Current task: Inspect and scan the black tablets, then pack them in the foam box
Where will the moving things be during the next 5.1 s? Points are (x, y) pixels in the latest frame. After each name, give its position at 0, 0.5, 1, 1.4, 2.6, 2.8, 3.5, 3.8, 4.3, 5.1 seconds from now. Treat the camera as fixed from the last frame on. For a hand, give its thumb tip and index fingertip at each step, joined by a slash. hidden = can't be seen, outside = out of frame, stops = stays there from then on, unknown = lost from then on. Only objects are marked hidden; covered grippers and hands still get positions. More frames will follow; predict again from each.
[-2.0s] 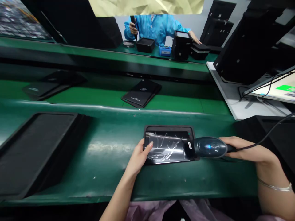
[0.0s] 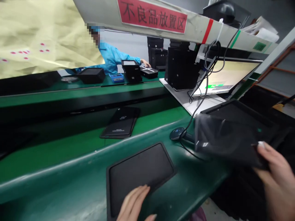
black tablet: (230, 141) (221, 122) hidden hidden hidden hidden hidden hidden hidden hidden
black foam tray: (134, 176) (130, 177) hidden hidden outside stops
black tablet: (121, 122) (121, 122) (121, 122) (129, 123) (132, 122) (121, 164) (131, 200) (131, 200) hidden hidden
black tablet: outside outside outside outside (16, 144) (24, 143) (7, 207) (118, 206) (131, 183) (113, 208)
thin dark foam pad: (123, 123) (123, 123) (123, 123) (131, 125) (132, 126) (118, 175) (136, 208) (136, 208) hidden hidden
thin dark foam pad: outside outside outside outside (29, 145) (35, 144) (62, 190) (127, 216) (141, 189) (140, 186)

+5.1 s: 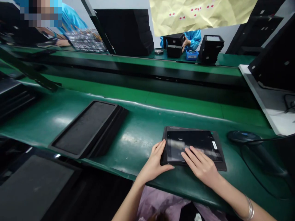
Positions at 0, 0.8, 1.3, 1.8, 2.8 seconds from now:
left hand: (172, 168)/(167, 140) (172, 135)/(173, 132) (173, 135)/(174, 131) (173, 135)/(172, 132) (173, 135)/(175, 131)
right hand: (192, 162)/(181, 156) (179, 133)/(177, 131) (179, 133)/(177, 131) (179, 133)/(177, 132) (215, 142)/(218, 142)

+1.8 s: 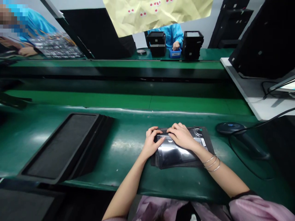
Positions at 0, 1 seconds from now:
right hand: (169, 134)/(167, 133) (204, 139)/(207, 137)

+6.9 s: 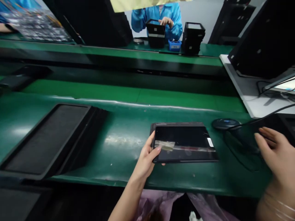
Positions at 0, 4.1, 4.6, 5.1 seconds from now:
black tablet: hidden (171, 144) (171, 144) (177, 144)
right hand: (255, 136)/(261, 129) outside outside (253, 127)/(253, 119)

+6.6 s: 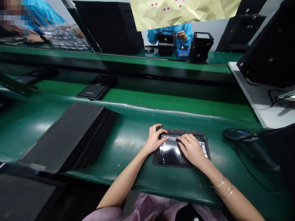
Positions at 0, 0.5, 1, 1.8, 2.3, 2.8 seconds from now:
black tablet: (182, 149) (182, 150) (181, 150) (182, 150) (184, 149) (199, 150)
left hand: (167, 137)/(167, 133) (167, 137)/(169, 133) (167, 137)/(167, 131) (170, 138)/(170, 133) (171, 138)/(172, 133) (173, 160)/(177, 137)
right hand: (180, 142)/(177, 140) (173, 135)/(172, 133) (173, 135)/(171, 134) (206, 147)/(204, 143) (205, 145)/(206, 142) (213, 152)/(212, 145)

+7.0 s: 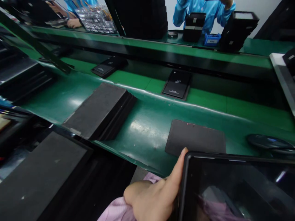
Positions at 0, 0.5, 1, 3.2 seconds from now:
handheld barcode scanner: (274, 146) (274, 146) (259, 159) (280, 150)
black tablet: (240, 190) (198, 144) (196, 141) hidden
thin dark foam pad: (196, 140) (196, 140) (196, 140) (108, 100)
left hand: (182, 192)/(177, 154) (183, 136)/(178, 123) (182, 133)/(178, 124) (115, 126)/(102, 122)

